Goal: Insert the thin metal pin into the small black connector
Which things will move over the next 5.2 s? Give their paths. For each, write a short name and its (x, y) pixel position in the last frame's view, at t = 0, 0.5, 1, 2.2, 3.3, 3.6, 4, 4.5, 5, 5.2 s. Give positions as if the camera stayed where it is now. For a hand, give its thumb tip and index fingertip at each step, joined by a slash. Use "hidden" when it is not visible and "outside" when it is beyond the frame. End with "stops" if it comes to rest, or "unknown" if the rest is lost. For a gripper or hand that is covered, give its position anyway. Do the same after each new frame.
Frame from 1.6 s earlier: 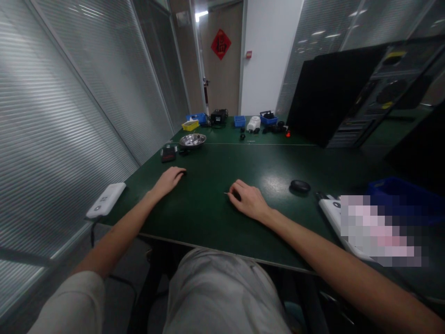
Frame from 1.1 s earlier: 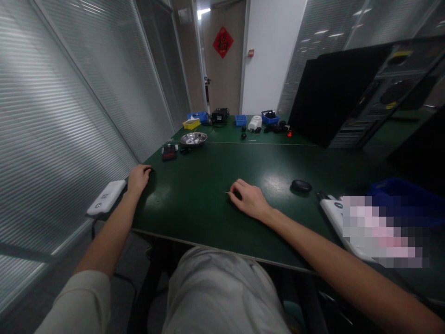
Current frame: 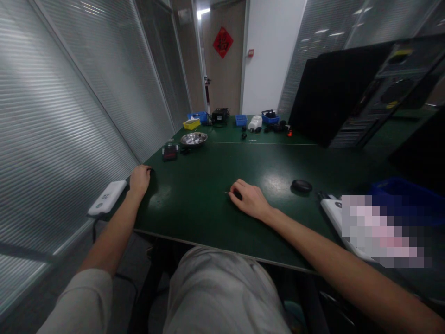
small black connector: (152, 170) (169, 170) (225, 194) (226, 194) (225, 194) (221, 195) (221, 195) (221, 190) (178, 170) (151, 171)
left hand: (150, 171)/(153, 169) (168, 170)/(169, 170) (224, 195)/(223, 193) (224, 196)/(225, 193) (223, 194)/(224, 193) (218, 186)/(221, 186) (216, 183)/(221, 184) (220, 192)/(222, 189) (179, 172)/(180, 168) (151, 170)/(151, 168)

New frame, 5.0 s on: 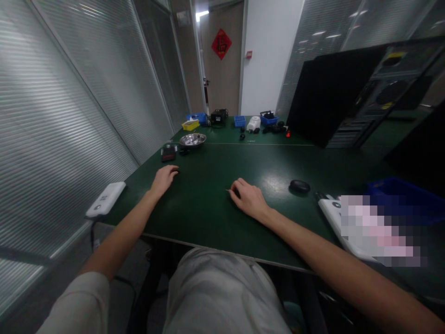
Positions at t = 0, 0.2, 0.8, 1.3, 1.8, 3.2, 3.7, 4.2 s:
thin metal pin tool with black handle: (232, 191) (233, 191) (233, 191) (232, 190) (233, 192) (231, 203) (229, 204) (226, 205)
small black connector: (177, 171) (149, 172) (149, 172) (149, 172) (150, 172) (222, 204) stops
left hand: (177, 173)/(179, 169) (150, 171)/(150, 169) (149, 172)/(149, 170) (148, 172)/(149, 171) (148, 172)/(149, 171) (218, 206)/(222, 202) stops
right hand: (231, 192)/(234, 192) (231, 192)/(234, 192) (231, 192)/(234, 192) (231, 192)/(234, 192) (231, 192)/(234, 192) (230, 203)/(232, 202) (228, 205)/(230, 204) (225, 207)/(226, 205)

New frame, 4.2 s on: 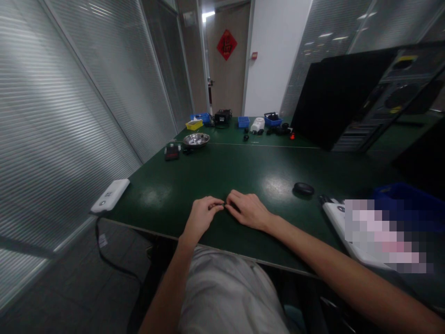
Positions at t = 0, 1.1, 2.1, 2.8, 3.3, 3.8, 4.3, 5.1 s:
thin metal pin tool with black handle: (229, 205) (231, 200) (235, 195) stops
small black connector: (225, 206) (222, 205) (221, 204) (156, 195) stops
left hand: (223, 207)/(226, 205) (213, 200)/(219, 198) (220, 208)/(224, 204) (155, 196)/(155, 193) (152, 196)/(153, 191) (152, 196)/(154, 192) (150, 196)/(154, 193) (151, 196)/(152, 196)
right hand: (228, 207)/(229, 206) (230, 201)/(232, 201) (234, 195)/(236, 196) stops

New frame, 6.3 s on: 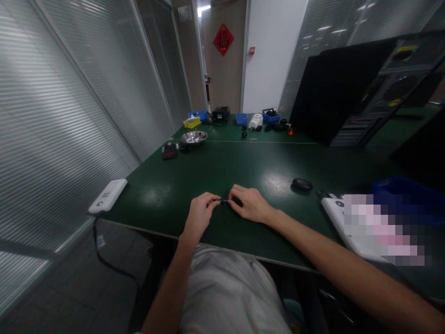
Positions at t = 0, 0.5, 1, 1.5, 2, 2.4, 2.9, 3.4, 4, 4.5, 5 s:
small black connector: (223, 202) (223, 202) (223, 203) (222, 201) (221, 198) (221, 198) (219, 199) (157, 197) (159, 196) stops
left hand: (219, 202)/(223, 201) (219, 202)/(222, 201) (219, 203)/(222, 200) (219, 201)/(221, 198) (216, 198)/(220, 196) (214, 198)/(220, 196) (218, 202)/(223, 200) (155, 195)/(156, 192) (157, 196)/(159, 192) (156, 195)/(160, 194) (155, 195)/(157, 195)
right hand: (231, 202)/(231, 201) (230, 202)/(231, 201) (227, 202)/(228, 202) (225, 201)/(226, 200) (229, 196)/(230, 196) stops

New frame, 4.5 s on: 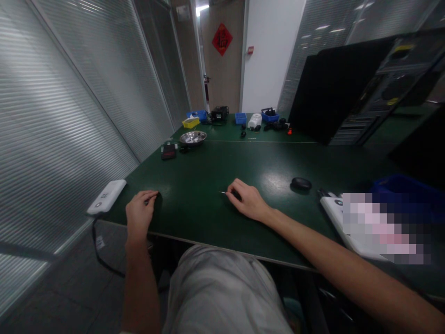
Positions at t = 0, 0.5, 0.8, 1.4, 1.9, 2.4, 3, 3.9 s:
thin metal pin tool with black handle: (229, 193) (229, 193) (229, 193) (229, 193) (236, 202) (237, 205) (235, 207) (233, 207)
small black connector: (158, 194) (158, 194) (159, 195) (178, 194) (226, 203) (228, 206) (229, 207) (224, 207)
left hand: (155, 196)/(159, 194) (154, 195)/(156, 196) (155, 196)/(157, 194) (175, 194)/(179, 195) (220, 204)/(226, 203) (224, 205)/(228, 204) (226, 207)/(230, 206) (217, 202)/(225, 199)
right hand: (229, 194)/(230, 195) (229, 194)/(230, 195) (229, 194)/(230, 194) (229, 195)/(230, 195) (236, 202)/(236, 203) (237, 206)/(238, 207) (233, 208)/(235, 208) (233, 208)/(234, 208)

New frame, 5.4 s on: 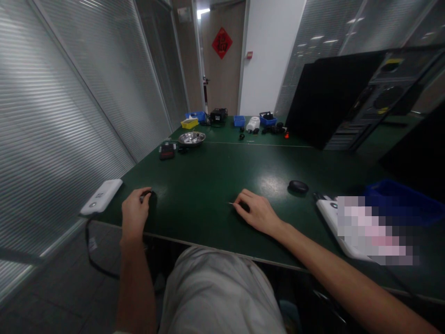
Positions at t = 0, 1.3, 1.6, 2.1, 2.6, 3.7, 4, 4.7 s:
small black connector: (152, 194) (152, 194) (152, 194) (231, 207) (229, 208) (230, 208) (229, 207) (225, 208)
left hand: (150, 194)/(152, 189) (148, 196)/(149, 194) (149, 194)/(151, 194) (227, 209)/(232, 210) (226, 209)/(230, 206) (227, 209)/(230, 208) (226, 209)/(229, 207) (216, 200)/(223, 199)

